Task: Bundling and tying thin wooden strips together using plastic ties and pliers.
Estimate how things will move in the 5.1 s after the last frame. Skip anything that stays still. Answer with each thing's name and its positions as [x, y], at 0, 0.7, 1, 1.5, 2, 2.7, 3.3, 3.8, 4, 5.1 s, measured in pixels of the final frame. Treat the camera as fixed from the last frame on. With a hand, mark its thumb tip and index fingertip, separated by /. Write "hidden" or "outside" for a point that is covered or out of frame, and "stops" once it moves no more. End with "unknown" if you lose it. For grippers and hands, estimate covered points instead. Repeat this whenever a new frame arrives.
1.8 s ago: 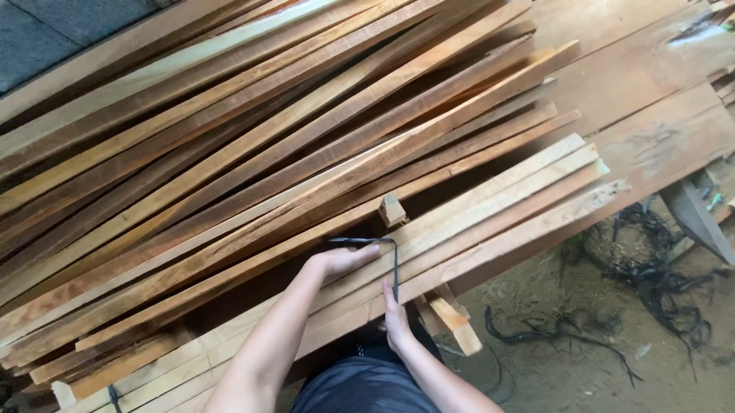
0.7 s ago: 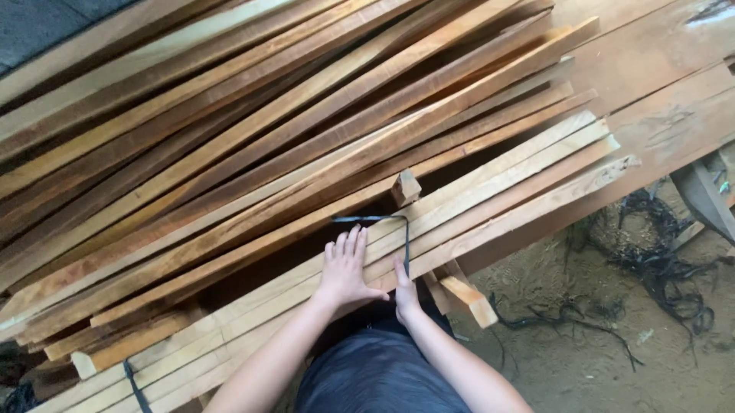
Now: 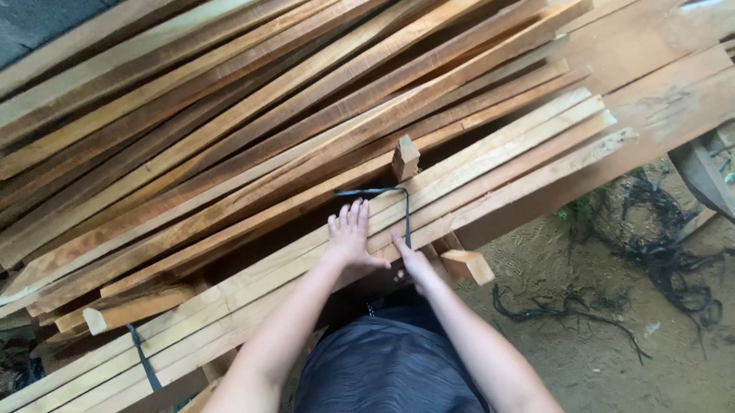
black plastic tie: [407, 209] [397, 231] [373, 235] [401, 257] [426, 288] [398, 295] [403, 291] [400, 283] [401, 288] [374, 231]
left hand: [386, 264]/[364, 202] [389, 220]/[388, 219] [386, 228]/[393, 231] [406, 278]/[394, 280] [377, 237]/[376, 234] [366, 204]/[355, 213] [370, 196]/[368, 211] [374, 192]/[370, 207] [376, 194]/[372, 212] [361, 183]/[362, 178]
right hand: [391, 236]/[395, 256] [396, 275]/[396, 272] [395, 275]/[392, 262] [403, 269]/[404, 264] [433, 301]/[431, 297] [391, 268]/[394, 270] [417, 254]/[399, 253] [428, 236]/[400, 238] [431, 241]/[403, 238] [399, 265]/[394, 262]

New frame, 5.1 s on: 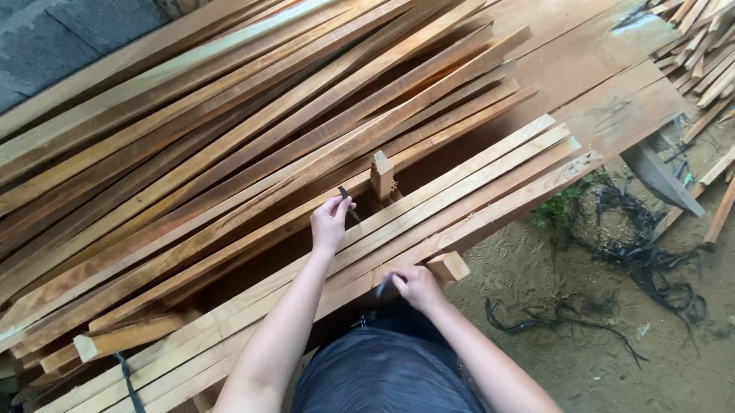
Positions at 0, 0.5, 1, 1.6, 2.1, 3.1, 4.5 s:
black plastic tie: [365, 247] [355, 219] [345, 215] [375, 299] [366, 221] [361, 213] [362, 206]
left hand: [350, 202]/[351, 197] [350, 210]/[354, 208] [347, 219]/[350, 218] [346, 214]/[348, 213] [346, 206]/[348, 203] [360, 217]/[361, 221] [353, 192]/[344, 196]
right hand: [392, 278]/[387, 275] [376, 215]/[363, 221] [412, 307]/[395, 301] [403, 302]/[400, 300] [386, 241]/[385, 239] [359, 227]/[359, 220] [361, 221]/[358, 221]

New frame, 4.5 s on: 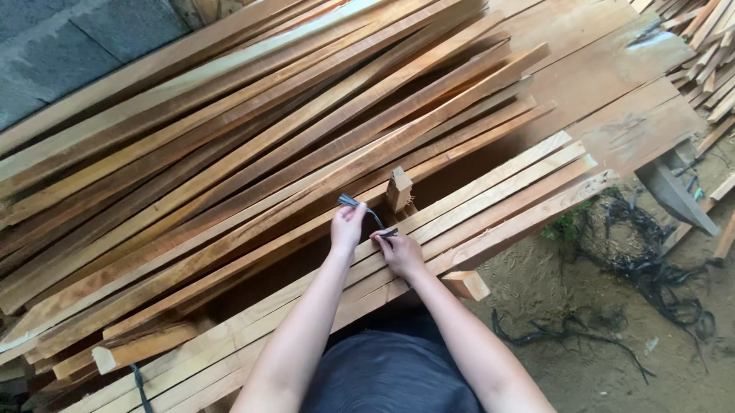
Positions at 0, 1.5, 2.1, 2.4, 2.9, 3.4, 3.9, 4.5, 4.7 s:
black plastic tie: [377, 220] [376, 225] [367, 231] [370, 228] [373, 228] [376, 230] [379, 233] stops
left hand: [367, 206]/[358, 208] [376, 232]/[375, 238] [373, 233]/[373, 241] [372, 231]/[373, 235] [374, 219]/[374, 225] [370, 217]/[375, 226] [376, 227]/[381, 228] [373, 215]/[378, 222] [383, 221]/[382, 230]
right hand: [377, 237]/[373, 236] [382, 239]/[375, 225] [383, 243]/[379, 240] [380, 243]/[376, 243] [377, 236]/[375, 225] [384, 241]/[384, 244] stops

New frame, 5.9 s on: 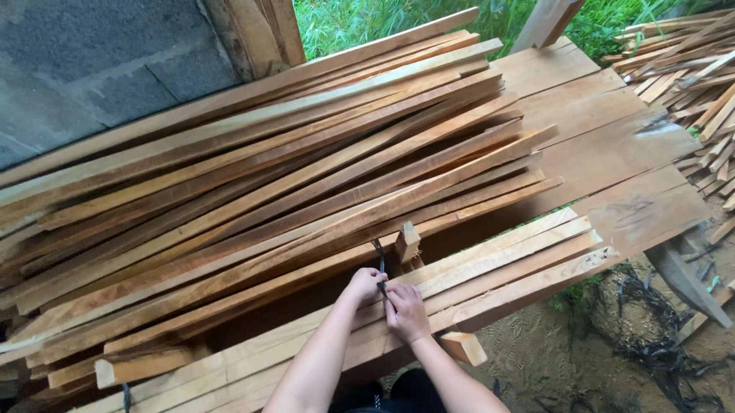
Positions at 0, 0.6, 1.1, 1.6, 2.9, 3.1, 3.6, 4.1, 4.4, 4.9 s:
left hand: [385, 277]/[385, 282] [377, 269]/[384, 274] [375, 264]/[381, 274] [372, 264]/[373, 266] [381, 265]/[383, 274] [383, 266]/[384, 274] [385, 274]/[384, 278] stops
right hand: [385, 300]/[383, 299] [387, 300]/[384, 298] [384, 298]/[381, 295] [380, 267]/[386, 267] [383, 271]/[379, 279] [383, 271]/[379, 280] [383, 269]/[381, 277] [382, 280]/[381, 270] [383, 278]/[380, 271] [384, 278]/[385, 278]

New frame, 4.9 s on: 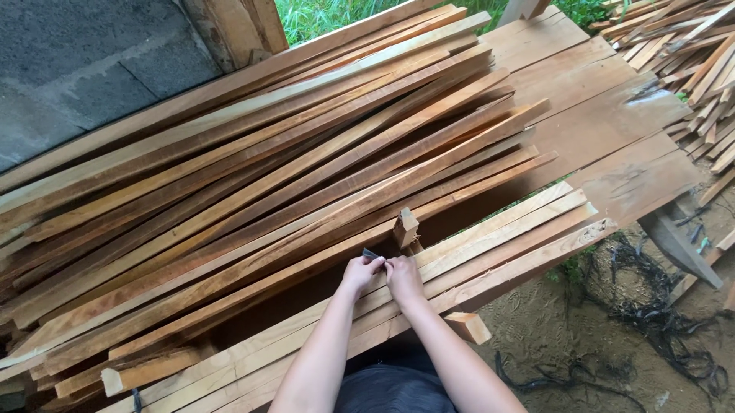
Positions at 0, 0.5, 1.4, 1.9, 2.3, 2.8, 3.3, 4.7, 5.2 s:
left hand: [385, 259]/[382, 262] [381, 258]/[381, 257] [381, 252]/[381, 256] [380, 245]/[383, 251] [380, 263]/[377, 260] [383, 268]/[382, 267] [385, 265]/[385, 263] [332, 376]/[311, 330] [336, 378]/[313, 327]
right hand: [386, 265]/[386, 265] [382, 269]/[385, 276] [389, 281]/[397, 289] [388, 278]/[394, 277] [383, 253]/[384, 262] [378, 244]/[377, 256] [381, 246]/[379, 251] [360, 364]/[350, 307] [359, 367]/[346, 312]

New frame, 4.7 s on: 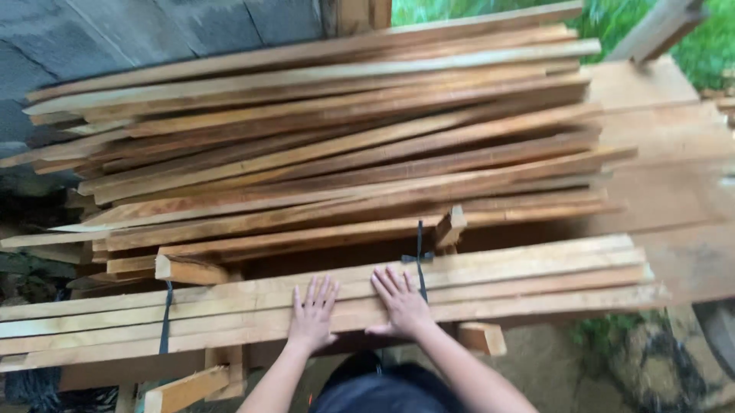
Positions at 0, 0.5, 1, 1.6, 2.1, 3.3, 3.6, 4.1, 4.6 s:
bundle of pale wooden strips: [331, 302] [331, 302] [331, 302] [310, 294] [305, 299] [314, 307] [326, 315] [328, 313] [321, 323]
black plastic tie: [419, 262] [419, 262] [419, 262] [419, 262] [414, 246] [440, 303] [450, 306] [444, 308] [438, 313]
left hand: [336, 333]/[335, 281] [341, 334]/[335, 281] [308, 327]/[300, 296] [292, 319]/[288, 300] [267, 308]/[277, 310] [303, 282]/[302, 279] [326, 290]/[317, 304] [449, 261]/[433, 275] [463, 274]/[445, 278]
right hand: [367, 330]/[376, 274] [366, 331]/[372, 276] [321, 277]/[344, 253] [309, 274]/[336, 263] [306, 284]/[333, 263] [329, 328]/[326, 288] [382, 319]/[378, 319] [447, 318]/[445, 314] [448, 316]/[447, 312]

